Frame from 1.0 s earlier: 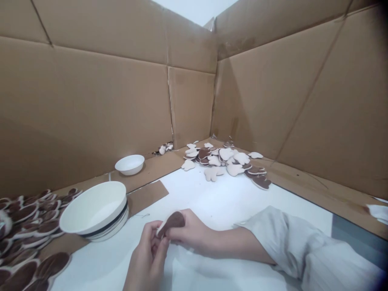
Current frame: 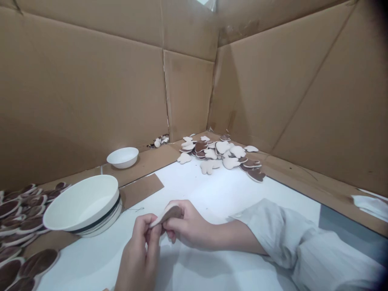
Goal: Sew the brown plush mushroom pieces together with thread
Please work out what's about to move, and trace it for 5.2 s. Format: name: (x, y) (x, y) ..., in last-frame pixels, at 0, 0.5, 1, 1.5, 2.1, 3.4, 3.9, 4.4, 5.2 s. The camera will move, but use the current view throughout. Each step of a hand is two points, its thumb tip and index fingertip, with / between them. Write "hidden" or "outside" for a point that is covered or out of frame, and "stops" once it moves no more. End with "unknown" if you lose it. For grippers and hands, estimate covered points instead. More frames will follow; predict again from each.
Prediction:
left hand: (158, 225)/(155, 225) (159, 226)/(155, 222) (160, 221)/(154, 221) (160, 219)/(157, 219) (161, 217)/(161, 226) (164, 224)/(163, 226) (157, 226)/(158, 228) (158, 227)/(160, 227) (158, 219)/(163, 219)
right hand: (168, 228)/(166, 226) (166, 227)/(168, 224) (173, 217)/(171, 222) (174, 212)/(163, 224) (164, 229)/(165, 227) (176, 217)/(167, 218) (176, 216)/(167, 219) (171, 217)/(162, 227) (171, 213)/(169, 222)

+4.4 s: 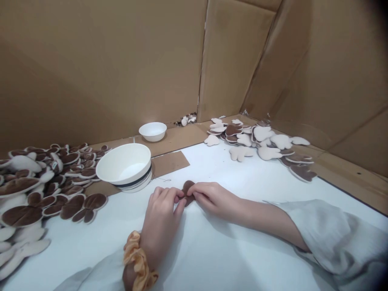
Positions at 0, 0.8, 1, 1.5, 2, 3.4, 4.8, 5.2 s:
brown and white plush piece: (188, 192) (190, 190) (189, 195) (188, 195) (188, 193) (192, 193) (196, 188) (196, 189)
left hand: (182, 199)/(184, 199) (183, 192)/(187, 193) (183, 196)/(187, 196) (182, 198)/(186, 194) (182, 199)/(188, 193) (184, 200)/(187, 199) (189, 189)/(189, 193) (189, 188)/(191, 193)
right hand: (196, 193)/(187, 199) (196, 190)/(192, 197) (198, 196)/(191, 200) (196, 197)/(190, 199) (195, 197)/(186, 199) (204, 191)/(198, 199) (201, 186)/(203, 190) (200, 192)/(195, 187)

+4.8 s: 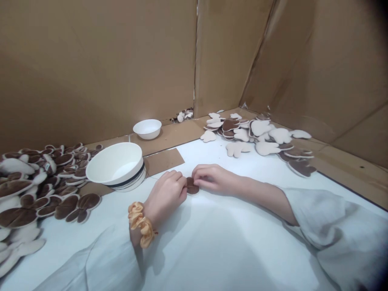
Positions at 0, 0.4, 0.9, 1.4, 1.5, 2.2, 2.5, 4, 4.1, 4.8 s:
left hand: (184, 186)/(184, 191) (184, 186)/(186, 191) (183, 186)/(185, 190) (183, 186)/(185, 191) (183, 186)/(185, 190) (184, 186)/(186, 191) (184, 185)/(186, 190) (184, 188)/(184, 193) (185, 188)/(184, 193) (155, 186)/(158, 175)
right hand: (196, 184)/(198, 188) (193, 189)/(189, 184) (194, 190)/(191, 186) (193, 182)/(192, 185) (196, 171)/(193, 175) (192, 188)/(192, 190) (192, 186)/(195, 190) (190, 187)/(192, 188) (192, 186)/(190, 189) (195, 180)/(193, 185)

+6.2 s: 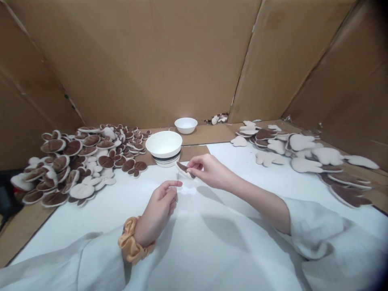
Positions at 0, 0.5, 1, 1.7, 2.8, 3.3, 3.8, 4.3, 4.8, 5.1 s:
brown and white plush piece: (185, 171) (186, 176) (185, 181) (184, 185) (181, 181) (185, 170) (180, 188) (182, 176) (183, 175) (182, 185)
sewing needle with thread: (178, 178) (177, 180) (180, 181) (182, 175) (172, 181) (185, 184) (178, 172) (173, 176) (184, 184) (179, 170)
left hand: (180, 188)/(182, 185) (180, 185)/(181, 189) (181, 189)/(182, 193) (178, 192)/(178, 193) (179, 182)/(179, 182) (182, 193)/(186, 194) (173, 177)/(177, 179) (178, 180)/(180, 179) (179, 191)/(184, 190) (173, 178)/(176, 179)
right hand: (191, 170)/(189, 176) (193, 175)/(190, 180) (191, 182)/(189, 185) (188, 183)/(192, 186) (189, 183)/(189, 181) (190, 173)/(192, 174) (187, 193)/(187, 188) (191, 179)/(189, 177) (187, 178)/(190, 177) (187, 192)/(186, 187)

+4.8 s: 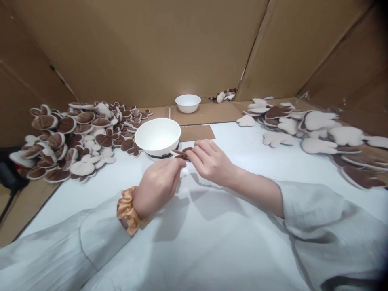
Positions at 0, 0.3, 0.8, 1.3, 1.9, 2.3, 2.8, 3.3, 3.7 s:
brown and white plush piece: (183, 154) (182, 165) (184, 158) (184, 161) (194, 156) (192, 157) (195, 152) (189, 166) (196, 150)
sewing needle with thread: (184, 163) (179, 149) (174, 157) (177, 163) (182, 165) (180, 164) (182, 165) (183, 157) (180, 161)
left hand: (179, 170)/(184, 169) (172, 157)/(176, 158) (180, 159)/(175, 163) (182, 161)/(181, 165) (179, 163)/(181, 164) (177, 162)/(180, 163) (178, 166)/(182, 168) (177, 162)/(182, 163) (180, 162)/(179, 166)
right hand: (187, 157)/(190, 157) (187, 171)/(186, 166) (194, 162)/(193, 163) (186, 165)/(188, 167) (188, 158)/(191, 152) (185, 156)/(197, 155) (190, 157)/(194, 151) (189, 174)/(184, 159) (189, 157)/(189, 150)

